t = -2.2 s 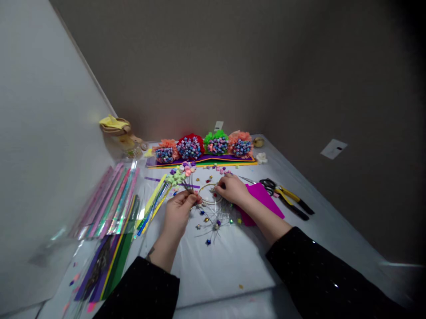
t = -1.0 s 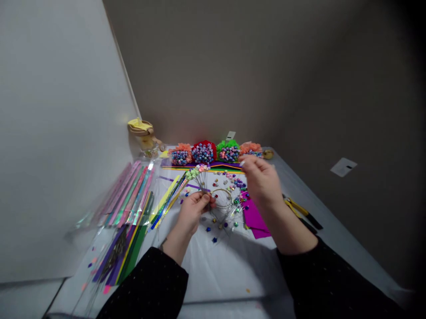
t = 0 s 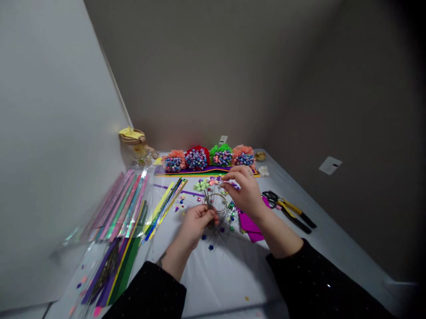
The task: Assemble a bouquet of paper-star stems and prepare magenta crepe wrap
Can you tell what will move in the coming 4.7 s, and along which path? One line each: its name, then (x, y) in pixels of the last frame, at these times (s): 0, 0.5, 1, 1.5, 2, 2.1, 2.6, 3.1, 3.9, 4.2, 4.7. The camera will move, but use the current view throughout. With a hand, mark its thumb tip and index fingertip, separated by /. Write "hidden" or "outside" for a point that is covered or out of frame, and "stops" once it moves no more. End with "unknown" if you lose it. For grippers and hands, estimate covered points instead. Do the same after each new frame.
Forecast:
bouquet of paper-star stems: (206, 192) (208, 195) (189, 182) (186, 182) (190, 182) (196, 184) (218, 199) (221, 199) (223, 200) (224, 200) (218, 198)
purple paper-star stem: hidden hidden hidden hidden (248, 187) (257, 181) (248, 199) (238, 205) (234, 196) hidden hidden
left hand: (217, 210)/(216, 214) (221, 214)/(219, 217) (206, 200)/(202, 201) (205, 199)/(200, 199) (207, 200)/(203, 201) (209, 202)/(206, 204) (225, 218)/(222, 221) (229, 219)/(224, 221) (232, 222)/(228, 224) (236, 224)/(230, 226) (229, 220)/(226, 225)
right hand: (223, 182)/(223, 181) (225, 187)/(226, 186) (246, 186)/(242, 186) (254, 190)/(247, 188) (250, 188)/(248, 189) (257, 182)/(256, 183) (251, 201)/(251, 201) (240, 205)/(240, 207) (239, 197)/(237, 198) (238, 196)/(237, 199) (238, 201)/(243, 195)

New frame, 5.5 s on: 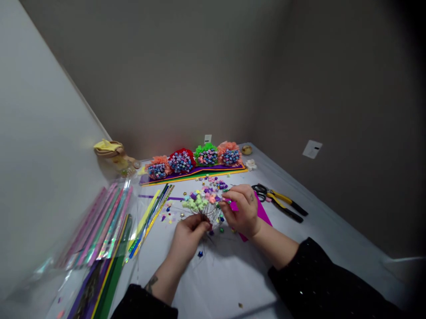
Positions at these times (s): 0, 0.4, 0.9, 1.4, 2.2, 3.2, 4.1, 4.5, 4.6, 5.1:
bouquet of paper-star stems: (201, 205) (199, 215) (201, 214) (163, 195) (154, 193) (171, 192) (202, 202) (204, 200) (202, 199) (195, 201)
pink paper-star stem: hidden hidden hidden hidden hidden (229, 186) (223, 193) (219, 189) hidden hidden
left hand: (211, 224)/(211, 229) (200, 222)/(202, 225) (203, 222)/(205, 223) (186, 207)/(185, 208) (181, 205)/(180, 206) (191, 208)/(189, 209) (215, 219)/(212, 224) (216, 221)/(212, 225) (215, 220)/(211, 225) (209, 216)/(204, 224)
right hand: (224, 200)/(223, 198) (225, 210)/(223, 204) (227, 209)/(226, 207) (257, 174)/(256, 171) (226, 199)/(221, 200) (228, 184)/(232, 188) (223, 185)/(227, 193) (221, 188)/(220, 191) (221, 190)/(218, 189) (220, 212)/(217, 211)

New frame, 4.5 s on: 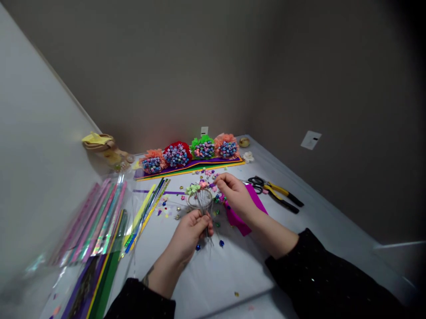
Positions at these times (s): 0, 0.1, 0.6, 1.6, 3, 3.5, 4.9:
bouquet of paper-star stems: (200, 194) (198, 194) (191, 196) (191, 195) (201, 198) stops
small paper-star stem: hidden hidden hidden (208, 196) (221, 193) (213, 188) (216, 191)
left hand: (212, 215)/(209, 220) (211, 214)/(207, 219) (205, 210)/(201, 218) (206, 213)/(203, 218) (212, 217)/(203, 224) stops
right hand: (217, 181)/(217, 185) (217, 184)/(214, 183) (217, 206)/(214, 205) (210, 202)/(208, 201) (223, 194)/(221, 195) (217, 190)/(213, 191) (220, 191)/(218, 191)

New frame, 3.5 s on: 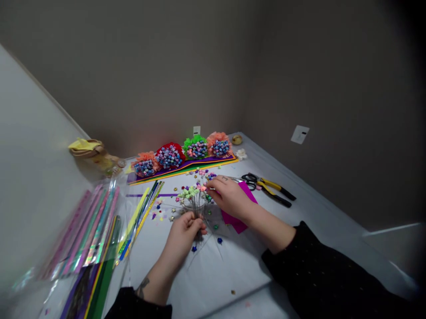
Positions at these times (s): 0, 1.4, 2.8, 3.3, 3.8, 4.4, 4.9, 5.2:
bouquet of paper-star stems: (194, 199) (194, 198) (191, 222) (181, 220) (160, 213) (134, 192) (143, 192) (144, 192)
right hand: (210, 190)/(206, 191) (212, 190)/(210, 190) (198, 213)/(189, 208) (193, 219)/(193, 227) (200, 208)/(194, 205) (218, 188)/(215, 190) (215, 195)/(209, 194) (214, 198)/(210, 195)

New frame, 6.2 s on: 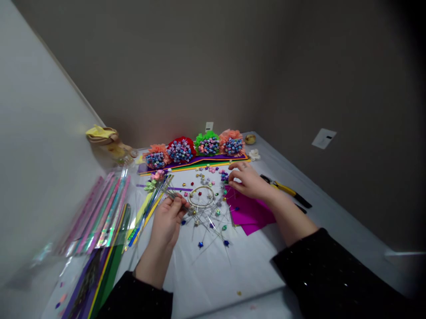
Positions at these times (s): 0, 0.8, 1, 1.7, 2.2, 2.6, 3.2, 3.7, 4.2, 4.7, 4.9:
bouquet of paper-star stems: (160, 184) (161, 185) (167, 185) (197, 215) (185, 195) (187, 199) (190, 200) (190, 204) (175, 200) (160, 182) (162, 182)
blue paper-star stem: hidden hidden (223, 184) (226, 181) (232, 168) (202, 198) (198, 195) (203, 197) hidden hidden hidden
left hand: (184, 196)/(181, 198) (183, 198)/(183, 199) (187, 202)/(187, 202) (194, 222)/(188, 214) (200, 211)/(201, 212) (200, 226)/(205, 226) (201, 230)/(207, 233) (206, 233)/(209, 238) (196, 220)/(200, 224) (186, 200)/(184, 202) (187, 200)/(185, 202)
right hand: (230, 182)/(230, 183) (227, 192)/(226, 189) (227, 193)/(225, 190) (232, 187)/(230, 185) (229, 173)/(225, 167) (203, 199)/(203, 198) (204, 195)/(194, 193) (212, 199)/(203, 201) (231, 178)/(246, 158) (243, 176)/(239, 177) (240, 181)/(236, 183)

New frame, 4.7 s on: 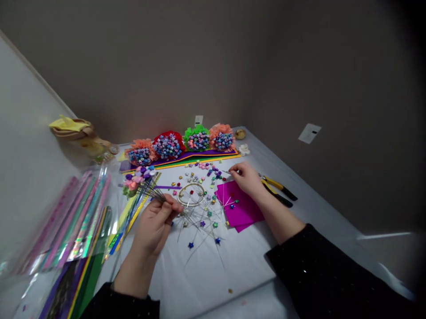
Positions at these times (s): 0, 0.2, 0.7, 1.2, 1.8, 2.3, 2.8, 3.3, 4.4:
bouquet of paper-star stems: (142, 183) (145, 182) (139, 182) (125, 183) (92, 192) (45, 209) (38, 210) (80, 196) (131, 185)
white paper-star stem: hidden hidden hidden hidden hidden hidden hidden (203, 183) (190, 157)
left hand: (173, 202)/(171, 203) (174, 202)/(172, 203) (170, 201)/(168, 202) (162, 199)/(159, 200) (138, 191)/(130, 195) (92, 238)/(89, 239) (89, 245)/(88, 247) (124, 228)/(124, 226) (157, 204)/(160, 202)
right hand: (233, 172)/(230, 173) (231, 177)/(226, 179) (226, 180)/(220, 177) (223, 182)/(215, 183) (233, 175)/(236, 177) (226, 186)/(231, 191) unknown

